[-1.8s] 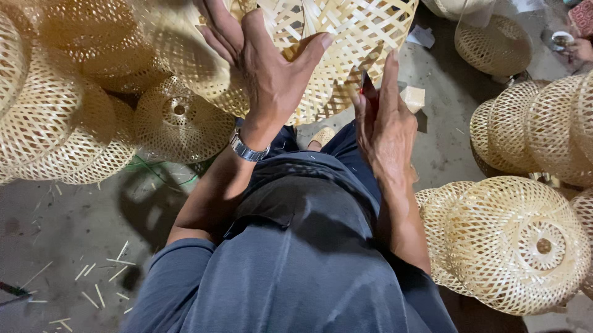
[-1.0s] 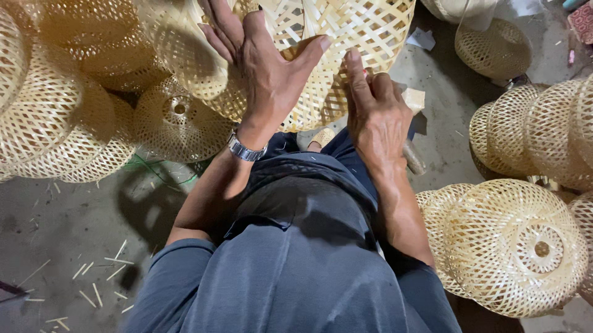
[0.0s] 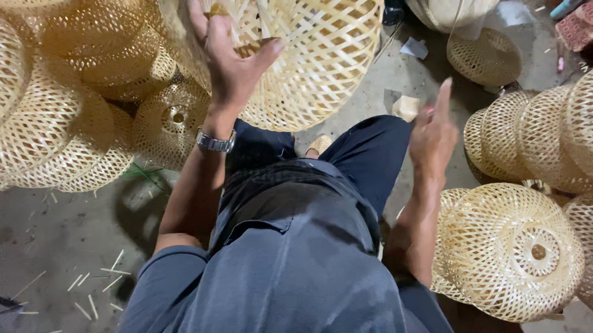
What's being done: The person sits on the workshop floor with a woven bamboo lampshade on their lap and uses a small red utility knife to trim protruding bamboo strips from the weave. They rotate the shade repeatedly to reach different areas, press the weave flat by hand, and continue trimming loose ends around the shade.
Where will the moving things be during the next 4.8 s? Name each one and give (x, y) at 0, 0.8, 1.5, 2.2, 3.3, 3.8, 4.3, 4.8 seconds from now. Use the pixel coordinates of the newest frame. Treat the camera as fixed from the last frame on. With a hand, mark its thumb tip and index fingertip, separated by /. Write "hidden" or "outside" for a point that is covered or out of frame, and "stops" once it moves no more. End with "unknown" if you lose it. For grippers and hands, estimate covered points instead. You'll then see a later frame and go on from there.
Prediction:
woven bamboo lampshade with loose strip ends: (273, 39) (270, 32) (265, 28) (268, 38) (255, 28) (254, 29) (251, 28) (250, 25)
small red utility knife: (427, 116) (388, 94) (370, 84) (355, 112) (372, 86) (371, 87) (369, 88) (378, 93)
left hand: (273, 43)/(240, 35) (271, 48)/(232, 20) (271, 52)/(229, 16) (283, 48)/(244, 26) (298, 37)/(240, 19) (300, 43)/(241, 12) (301, 46)/(245, 16) (297, 50)/outside
right hand: (426, 109)/(450, 85) (369, 93)/(415, 39) (351, 89)/(373, 46) (334, 115)/(339, 113) (349, 83)/(396, 31) (351, 85)/(395, 30) (344, 85)/(392, 34) (360, 85)/(376, 60)

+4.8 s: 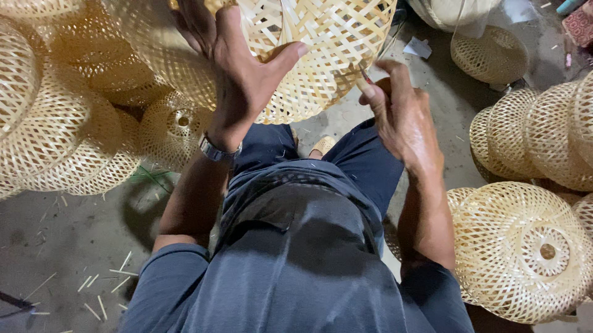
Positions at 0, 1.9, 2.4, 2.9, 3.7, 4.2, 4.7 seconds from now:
woven bamboo lampshade with loose strip ends: (252, 30) hidden (271, 27) (261, 22) (254, 24) stops
small red utility knife: (380, 94) (391, 93) (386, 103) (367, 80) (369, 83) (360, 93) (362, 93)
right hand: (362, 86)/(377, 61) (379, 79)/(391, 76) (376, 88)/(391, 71) (348, 78)/(379, 63) (353, 83)/(378, 74) (339, 89)/(368, 52) (324, 87)/(327, 48)

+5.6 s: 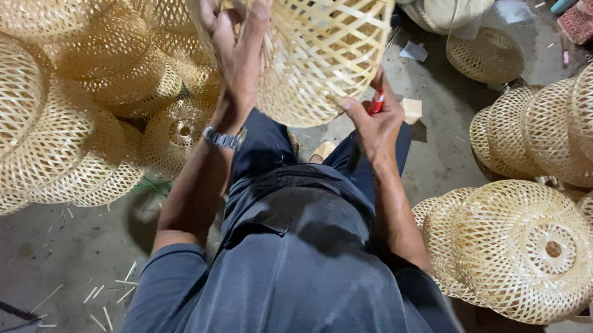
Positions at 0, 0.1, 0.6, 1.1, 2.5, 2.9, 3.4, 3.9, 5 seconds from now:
woven bamboo lampshade with loose strip ends: (295, 39) (289, 42) (295, 54) (287, 54) (286, 58) (288, 53) (284, 35) (287, 37) (290, 43)
small red utility knife: (375, 106) (367, 110) (360, 118) (351, 133) (341, 132) (344, 133) (357, 127) (361, 123) (366, 125)
left hand: (283, 31)/(244, 14) (270, 17)/(253, 36) (256, 24)/(248, 30) (221, 24)/outside (218, 26)/(247, 9) (222, 30)/(247, 12) (243, 31)/(240, 24) (255, 27)/(238, 23) (245, 33)/(238, 23)
right hand: (342, 99)/(363, 64) (336, 99)/(361, 64) (328, 109)/(360, 69) (354, 109)/(354, 79) (336, 108)/(340, 65) (339, 106)/(336, 74) (366, 87)/(368, 65) (357, 93)/(369, 71) (378, 90)/(373, 57)

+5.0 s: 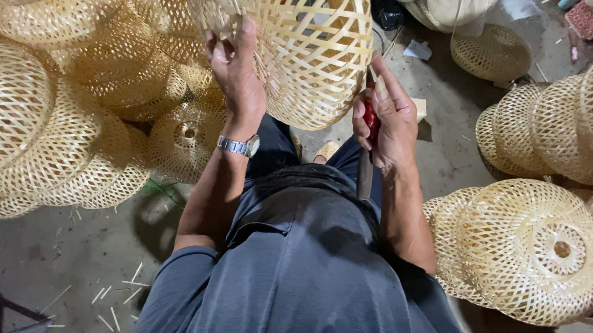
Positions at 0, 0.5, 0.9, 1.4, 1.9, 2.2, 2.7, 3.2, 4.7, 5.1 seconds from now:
woven bamboo lampshade with loose strip ends: (292, 44) (284, 45) (288, 45) (283, 42) (274, 36) (270, 35) (285, 51) (292, 57) (290, 42) (292, 35)
small red utility knife: (369, 125) (369, 124) (374, 125) (371, 121) (374, 115) (371, 119) (379, 126) (372, 119) (383, 100) (371, 92)
left hand: (247, 35)/(240, 26) (246, 38)/(249, 46) (243, 41)/(232, 27) (245, 41)/(243, 51) (252, 47)/(238, 54) (255, 53)/(233, 53) (227, 45)/(244, 32) (232, 39)/(251, 31) (238, 22)/outside (253, 34)/(218, 2)
right hand: (380, 89)/(375, 57) (375, 83)/(379, 59) (375, 96)/(384, 61) (387, 91)/(381, 54) (390, 86)/(383, 54) (379, 83)/(374, 60) (390, 93)/(389, 66) (359, 99)/(364, 52) (350, 96)/(367, 59) (338, 83)/(357, 46)

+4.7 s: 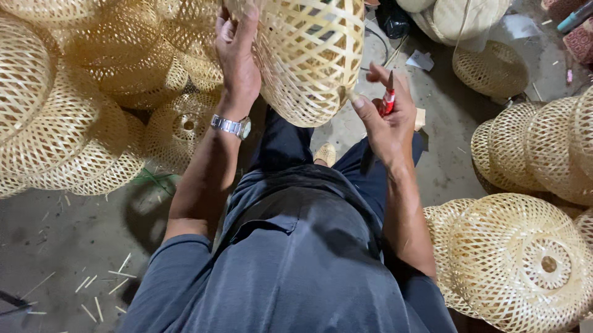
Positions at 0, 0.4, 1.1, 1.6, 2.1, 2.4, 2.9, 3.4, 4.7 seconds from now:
woven bamboo lampshade with loose strip ends: (298, 42) (301, 35) (296, 42) (299, 38) (290, 47) (285, 48) (274, 41) (261, 33) (261, 35)
small red utility knife: (386, 106) (375, 98) (382, 96) (387, 94) (382, 99) (383, 102) (381, 132) (382, 79) (380, 88)
left hand: (249, 17)/outside (263, 31)/outside (282, 46)/(254, 21) (300, 65)/(268, 38) (297, 54)/(267, 52) (303, 54)/(264, 45) (306, 60)/(253, 37) (305, 65)/(239, 27) (306, 73)/(240, 36)
right hand: (354, 100)/(373, 64) (344, 87)/(365, 51) (359, 80)/(362, 61) (362, 84)/(371, 53) (367, 84)/(362, 76) (369, 86)/(362, 90) (393, 93)/(374, 102) (364, 79)/(407, 41) (359, 80)/(396, 39)

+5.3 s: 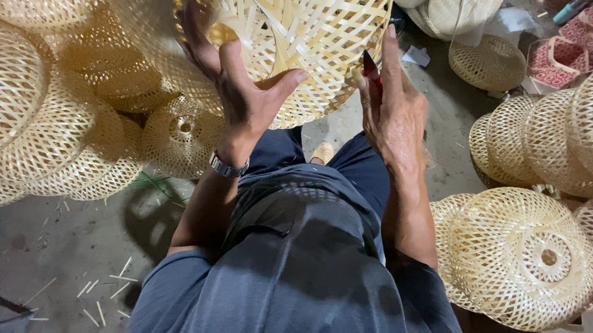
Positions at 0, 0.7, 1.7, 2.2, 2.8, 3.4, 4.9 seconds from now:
woven bamboo lampshade with loose strip ends: (255, 35) (259, 33) (254, 33) (248, 33) (249, 35) (253, 36) (290, 54)
small red utility knife: (374, 85) hidden (365, 99) (360, 92) (362, 79) (362, 71) (360, 120)
left hand: (297, 80)/(239, 39) (298, 75)/(240, 44) (300, 73)/(245, 36) (306, 67)/(251, 44) (312, 76)/(263, 54) (316, 82)/(265, 50) (263, 58)/(218, 30)
right hand: (357, 79)/(392, 35) (382, 68)/(385, 32) (354, 83)/(385, 33) (343, 82)/(352, 53) (342, 82)/(381, 24) (346, 72)/(384, 18) (320, 121)/(352, 74)

